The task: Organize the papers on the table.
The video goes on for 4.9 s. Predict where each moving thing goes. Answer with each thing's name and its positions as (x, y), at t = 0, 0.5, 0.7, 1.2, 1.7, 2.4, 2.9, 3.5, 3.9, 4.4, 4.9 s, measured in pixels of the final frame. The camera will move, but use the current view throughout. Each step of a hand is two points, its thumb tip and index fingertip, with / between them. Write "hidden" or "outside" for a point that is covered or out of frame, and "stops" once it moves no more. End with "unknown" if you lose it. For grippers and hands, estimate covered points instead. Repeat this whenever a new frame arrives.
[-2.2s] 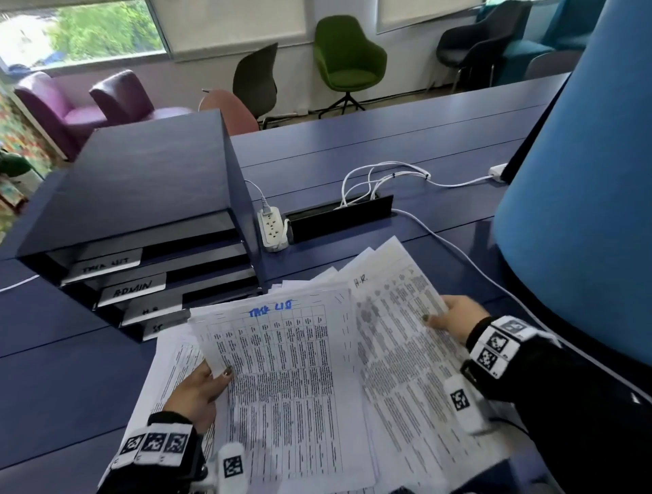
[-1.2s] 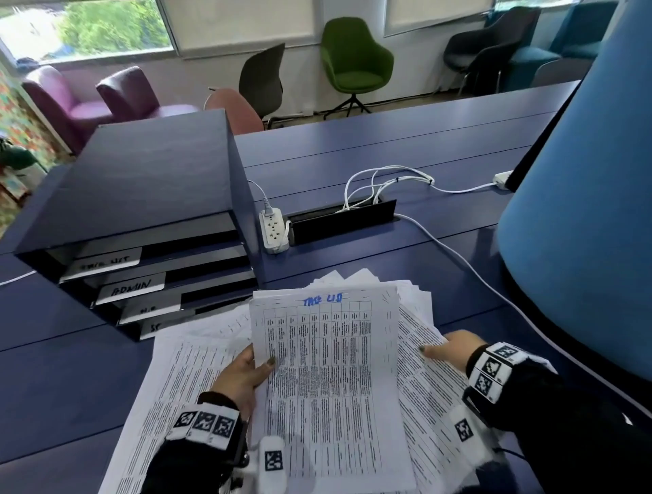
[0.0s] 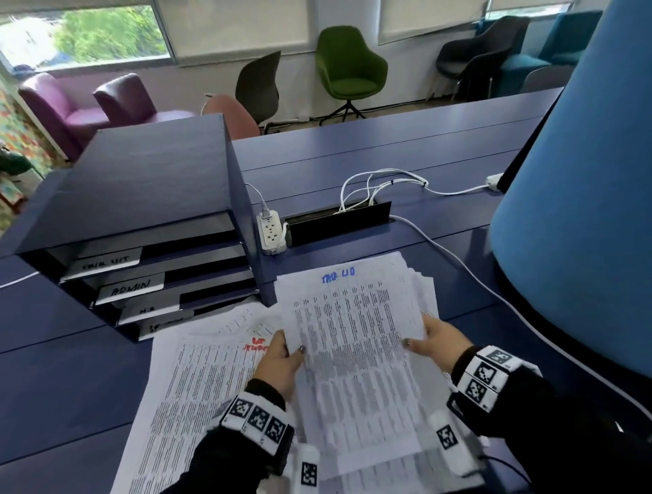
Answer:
paper stack with blue TASK LIST heading: (359, 362) (375, 358) (364, 351) stops
paper stack with red SECURITY heading: (199, 407) (199, 407) (181, 428) (150, 460) (181, 458) (215, 472) (236, 456) (224, 453) (215, 450) (199, 447) (227, 451)
left hand: (303, 348)/(306, 333) (224, 383)/(207, 351) (196, 394)/(167, 369) (167, 399)/(173, 387) (144, 454)/(184, 442) (224, 377)/(232, 396) (229, 389)/(230, 403) (198, 374)/(214, 383) (204, 398)/(201, 376) (181, 411)/(214, 397) (188, 394)/(174, 396)
right hand: (402, 342)/(400, 325) (424, 338)/(429, 313) (371, 340)/(368, 323) (282, 401)/(297, 381) (322, 395)/(319, 383) (323, 419)/(322, 404) (325, 409)/(327, 402) (319, 398)/(322, 398) (298, 377)/(322, 325) (249, 388)/(245, 342) (262, 381)/(246, 380)

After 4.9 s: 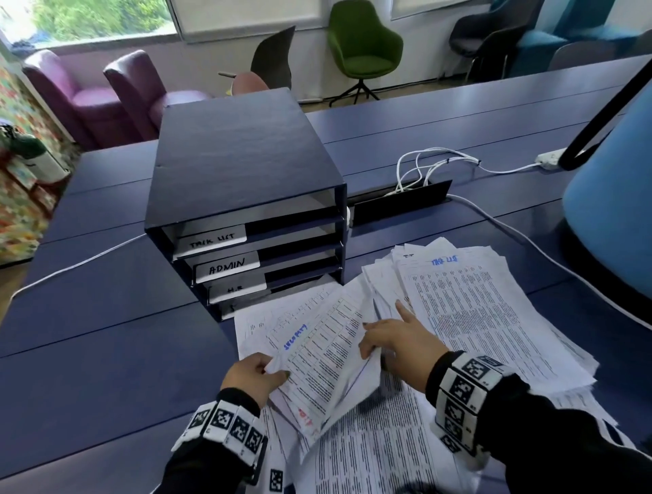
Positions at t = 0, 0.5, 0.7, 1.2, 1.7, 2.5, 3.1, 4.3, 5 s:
paper stack with red SECURITY heading: (372, 418) (371, 419) (369, 421) (368, 425) (369, 424) (365, 432) (383, 430) stops
sheet with blue TASK LIST heading: hidden hidden hidden (305, 387) (312, 386) (301, 319) (330, 258) (423, 319) (464, 318)
left hand: (289, 369)/(276, 371) (330, 368)/(333, 372) (299, 356)/(306, 357) (291, 371)/(289, 355) (326, 361)/(315, 365) (231, 273)/(238, 277) (252, 258)/(266, 204) (371, 302)/(329, 263) (340, 325)/(346, 322)
right hand: (378, 353)/(360, 352) (370, 338)/(336, 310) (386, 342)/(344, 322) (378, 365)/(351, 355) (406, 355)/(359, 354) (363, 356)/(348, 354) (315, 384)/(352, 283) (475, 277)/(442, 272) (530, 328)/(528, 321)

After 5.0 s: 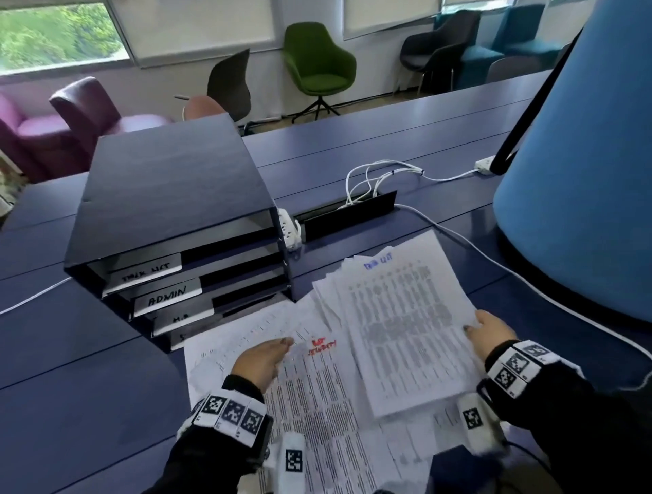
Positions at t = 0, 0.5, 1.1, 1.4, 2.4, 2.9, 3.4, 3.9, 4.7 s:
paper stack with red SECURITY heading: (311, 418) (303, 422) (299, 433) (291, 452) (300, 448) (315, 442) (308, 438) (292, 439) (292, 439)
sheet with black H.R. heading: hidden hidden hidden hidden (243, 355) (250, 357) (265, 340) (206, 266) (324, 327)
left hand: (288, 345)/(293, 341) (241, 388)/(233, 372) (257, 400)/(252, 392) (262, 399)/(270, 395) (250, 378)/(262, 389) (268, 376)/(250, 398) (243, 340)/(228, 367) (201, 277)/(207, 277) (236, 303)/(214, 268)
right hand: (468, 327)/(468, 321) (480, 321)/(480, 316) (330, 367)/(319, 314) (312, 377)/(287, 375) (341, 395)/(303, 380) (335, 367)/(307, 370) (320, 358)/(303, 365) (269, 398)/(288, 304) (360, 288)/(364, 283)

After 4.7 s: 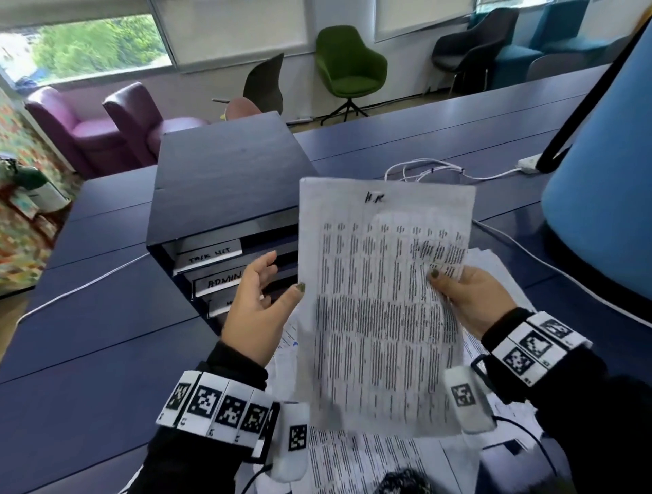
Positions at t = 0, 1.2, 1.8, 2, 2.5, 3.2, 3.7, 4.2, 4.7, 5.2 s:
sheet with black H.R. heading: (382, 311) (362, 396) (359, 405) (359, 402) (370, 401) (363, 410) (363, 413) (362, 414) (368, 420) (375, 421)
sheet with black TASK LIST heading: hidden hidden hidden hidden hidden hidden hidden (309, 374) (309, 374) (323, 368)
left hand: (300, 284)/(279, 250) (277, 362)/(251, 347) (316, 383)/(316, 386) (289, 364)/(290, 375) (310, 366)/(304, 370) (310, 356)/(311, 329) (299, 378)/(304, 338) (276, 376)/(282, 342) (304, 371)/(304, 353) (316, 361)/(318, 372)
right hand: (422, 272)/(416, 272) (389, 381)/(403, 334) (342, 345)/(327, 335) (350, 346)/(335, 298) (343, 346)/(326, 294) (354, 338)/(334, 338) (345, 353)/(336, 349) (358, 350)/(340, 354) (363, 358)/(353, 361) (371, 354)/(355, 358)

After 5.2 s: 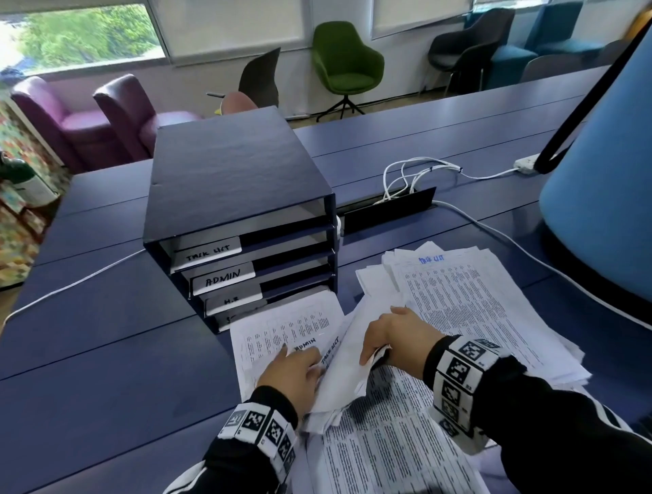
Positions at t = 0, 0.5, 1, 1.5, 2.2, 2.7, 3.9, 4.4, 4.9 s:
sheet with black TASK LIST heading: (324, 367) (317, 308) (292, 231) (351, 285) (467, 333) (465, 323) (485, 316) stops
printed sheet with table: hidden (333, 360) (288, 311) (317, 330) (329, 338) (344, 396) (354, 422) (353, 421) (357, 430)
printed sheet with table: (280, 334) (280, 334) (280, 334) (280, 334) (280, 334) (280, 334) (280, 334) (284, 364) (293, 335)
left hand: (315, 360)/(318, 371) (284, 298)/(285, 304) (193, 228)/(198, 223) (255, 233)/(262, 233) (275, 383)/(266, 360) (268, 412)/(297, 413) (295, 391)/(308, 379) (260, 378)/(251, 371) (272, 368)/(272, 368)
right hand: (372, 353)/(355, 357) (360, 347)/(348, 348) (358, 314)/(357, 258) (404, 252)/(405, 240) (524, 311)/(523, 307) (509, 293)/(521, 272) (373, 335)/(346, 342) (378, 345)/(353, 348) (381, 346)/(353, 348)

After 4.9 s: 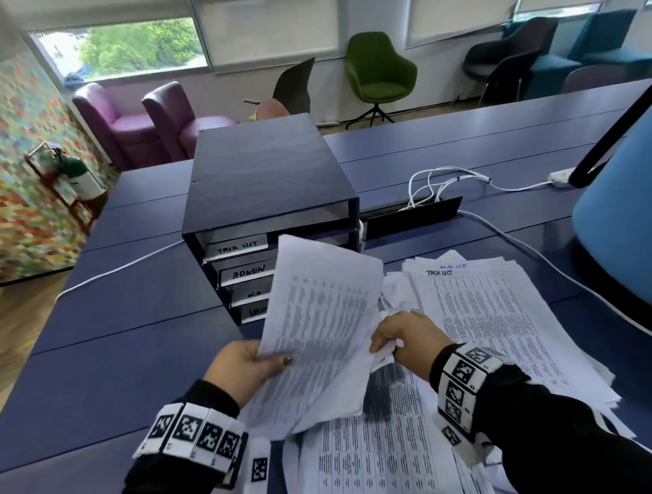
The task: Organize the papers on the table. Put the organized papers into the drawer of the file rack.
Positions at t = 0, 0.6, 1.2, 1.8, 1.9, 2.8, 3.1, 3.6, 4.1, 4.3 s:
paper stack with blue TASK LIST heading: hidden hidden hidden hidden hidden hidden (502, 350) (532, 343) (494, 281) (482, 255)
sheet with black TASK LIST heading: (491, 326) (491, 326) (491, 326) (491, 326) (491, 326) (527, 326) (542, 321) (581, 313) (573, 252) (599, 224)
printed sheet with table: (367, 428) (368, 410) (432, 465) (432, 465) (432, 465) hidden hidden hidden hidden hidden
printed sheet with table: (311, 331) (278, 214) (346, 303) (359, 404) (346, 393) (407, 356) stops
left hand: (289, 360)/(289, 359) (245, 268)/(241, 245) (284, 284)/(221, 246) (323, 344)/(329, 343) (301, 348)/(305, 344) (446, 348)/(435, 325) (455, 339)/(451, 330) (492, 334)/(493, 303) (464, 298)/(445, 269) (448, 286)/(420, 259)
right hand: (396, 349)/(368, 348) (393, 335)/(364, 297) (432, 314)/(419, 305) (410, 325)/(402, 315) (430, 323)/(425, 309) (547, 330)/(557, 315) (553, 337)/(548, 333) (558, 347)/(557, 337) (575, 291)/(559, 310) (614, 273)/(549, 282)

